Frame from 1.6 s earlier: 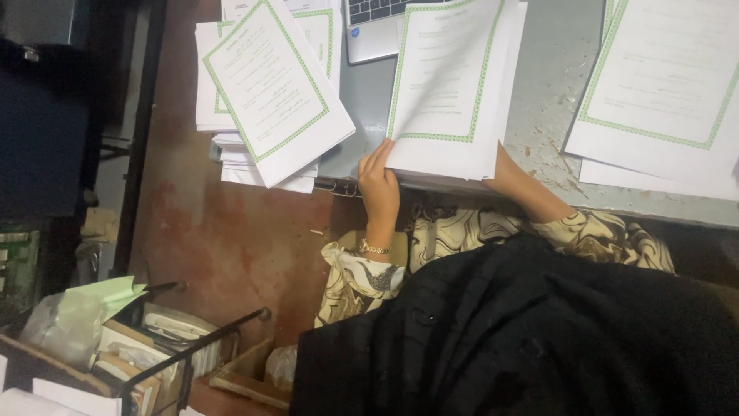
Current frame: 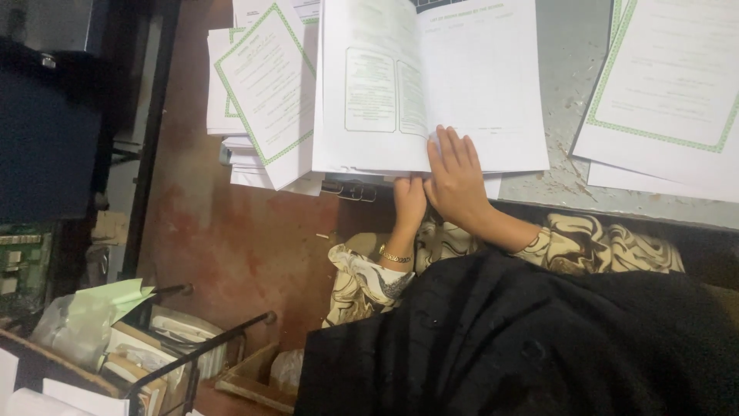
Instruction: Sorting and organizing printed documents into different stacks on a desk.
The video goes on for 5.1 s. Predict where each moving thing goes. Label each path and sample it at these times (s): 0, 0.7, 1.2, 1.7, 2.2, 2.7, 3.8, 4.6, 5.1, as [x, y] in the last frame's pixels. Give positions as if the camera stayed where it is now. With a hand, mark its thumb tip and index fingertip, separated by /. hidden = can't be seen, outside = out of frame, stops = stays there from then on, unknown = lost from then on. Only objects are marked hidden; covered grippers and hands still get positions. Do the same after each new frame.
green-bordered booklet: [427, 87] [412, 97] [416, 93] [424, 101] [457, 100] [466, 97] [720, 75] [656, 74] [656, 74]
green-bordered booklet: hidden hidden hidden hidden [397, 111] [397, 111] [397, 111] [397, 111] [447, 103]
left hand: [418, 173]/[429, 176] [386, 158]/[395, 178] [387, 166]/[398, 166] [372, 182]/[391, 173] [421, 165]/[385, 142] [425, 164]/[392, 140] [445, 199]/[452, 175] [430, 189]/[440, 159] [388, 167]/[391, 157]

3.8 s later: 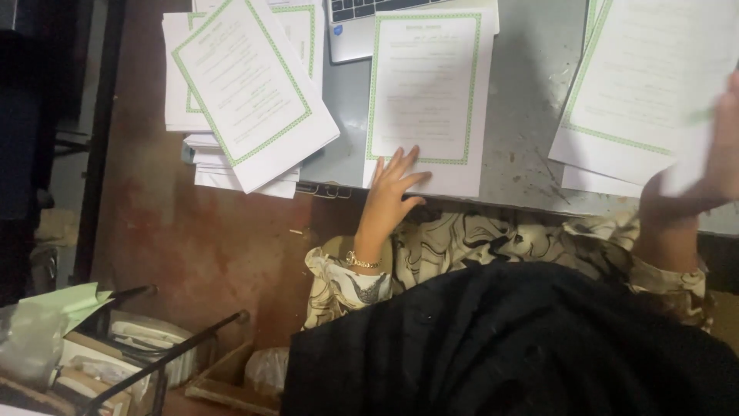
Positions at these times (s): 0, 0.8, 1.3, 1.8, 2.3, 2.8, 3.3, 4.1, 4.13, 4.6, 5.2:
green-bordered booklet: [699, 92] [636, 90] stops
green-bordered booklet: [428, 101] [428, 101] [427, 106] [391, 109] [389, 113] [392, 115] [394, 115] [393, 110] [393, 110] [384, 108] [379, 114]
left hand: [424, 202]/[431, 178] [409, 192]/[419, 162] [366, 169]/[369, 158] [349, 161]/[354, 162] [341, 166]/[342, 159] [337, 168]/[338, 160] [333, 169]/[336, 162] [341, 172]/[350, 173] [342, 173]/[350, 173] [337, 175]/[343, 173] [327, 167]/[335, 190]
right hand: [707, 138]/[725, 97] [488, 165]/[490, 132] [526, 141]/[513, 121] [499, 167]/[509, 129] [486, 186]/[476, 189] [483, 196]/[477, 194] [479, 196]/[474, 190] [428, 213]/[422, 179] [428, 213]/[422, 179] [463, 192]/[442, 175] [574, 100]/[576, 85]

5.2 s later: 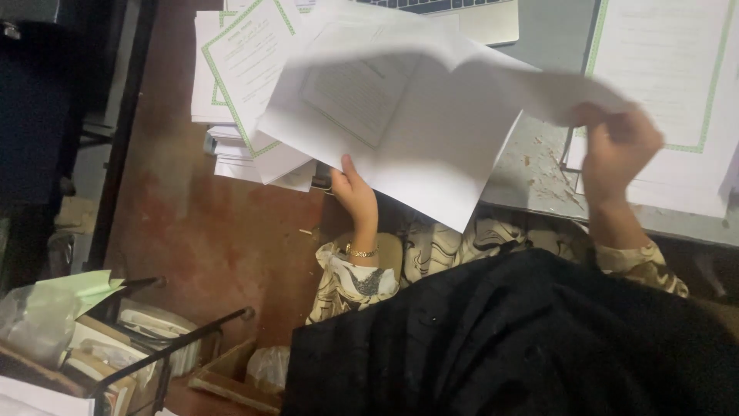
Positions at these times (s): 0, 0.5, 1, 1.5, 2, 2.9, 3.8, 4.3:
green-bordered booklet: [398, 110] [403, 103] [411, 111] [477, 123] [492, 116] [647, 75] stops
left hand: [344, 160]/[350, 183] [340, 160]/[348, 182] [354, 168]/[367, 167] [403, 176]/[418, 165] [439, 212]/[438, 181] [438, 181]/[439, 159] stops
right hand: [592, 101]/[596, 86] [608, 97]/[604, 82] [493, 209]/[489, 206] [495, 204]/[480, 213] [522, 179]/[548, 134] [441, 55]/[437, 39] [432, 47]/[441, 41] [432, 47]/[441, 40]

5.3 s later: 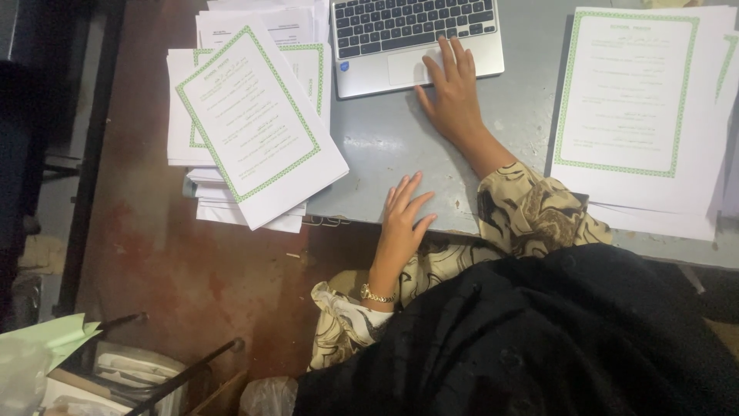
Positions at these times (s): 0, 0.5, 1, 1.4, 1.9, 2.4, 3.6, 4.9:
stack of green-bordered booklets: [644, 220] [644, 220] [644, 220] [644, 220] [644, 220] [644, 220] [649, 118] [534, 239]
left hand: [435, 216]/[434, 193] [435, 215]/[434, 194] [435, 215]/[434, 194] [435, 216]/[434, 193] [435, 215]/[434, 192] [435, 215]/[434, 193] [438, 210]/[438, 193] [435, 227]/[440, 231]
right hand: [415, 84]/[424, 59] [421, 80]/[426, 72] [420, 81]/[425, 69] [421, 79]/[426, 59] [420, 79]/[430, 55] [419, 82]/[426, 67] [651, 132]/[710, 106] [672, 235]/[679, 287]

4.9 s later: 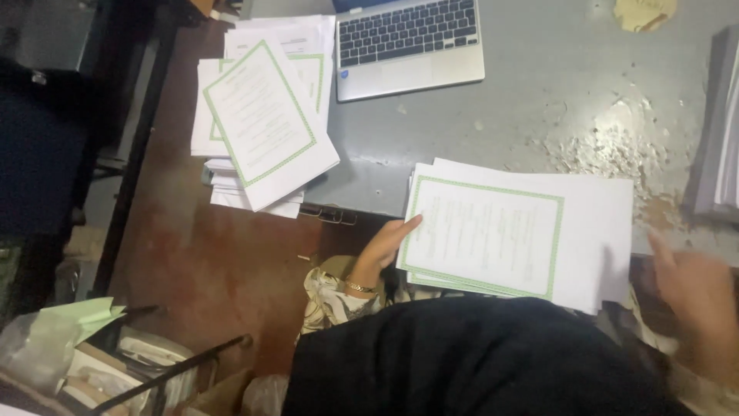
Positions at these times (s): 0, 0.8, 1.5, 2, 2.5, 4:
stack of green-bordered booklets: [516, 236] [485, 162] [474, 175] [466, 186] [473, 172] [486, 198]
left hand: [421, 220]/[429, 227] [375, 200]/[375, 198] [387, 190]/[379, 180] [395, 195]/[381, 190] [382, 200]/[379, 201] [426, 230]/[413, 224]
right hand: [651, 235]/[662, 289] [545, 185]/[554, 178] [533, 188]/[566, 156] [521, 191]/[530, 183] [509, 193]/[524, 177] [547, 235]/[540, 224]

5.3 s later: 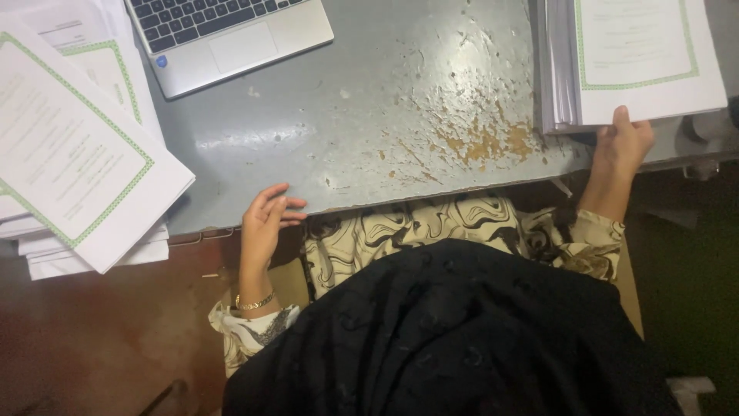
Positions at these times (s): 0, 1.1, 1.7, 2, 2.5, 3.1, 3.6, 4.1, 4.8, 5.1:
bundle of green-bordered sheets: [78, 144] [78, 144] [86, 158] [184, 169] [322, 176] [293, 164] [299, 171] stops
left hand: [285, 198]/[289, 186] [212, 215]/[224, 204] [115, 254]/[101, 256] [144, 229]/[147, 220] [266, 198]/[242, 176] [278, 202]/[245, 177] [271, 212]/[244, 179] stops
right hand: [623, 106]/[630, 124] [437, 95]/[434, 79] [158, 171]/[170, 158] [264, 186]/[271, 169] [340, 156]/[327, 128] [232, 162]/[206, 133] [214, 174]/[208, 152] [225, 168]/[211, 151] [223, 168]/[212, 156] [213, 179]/[211, 156]

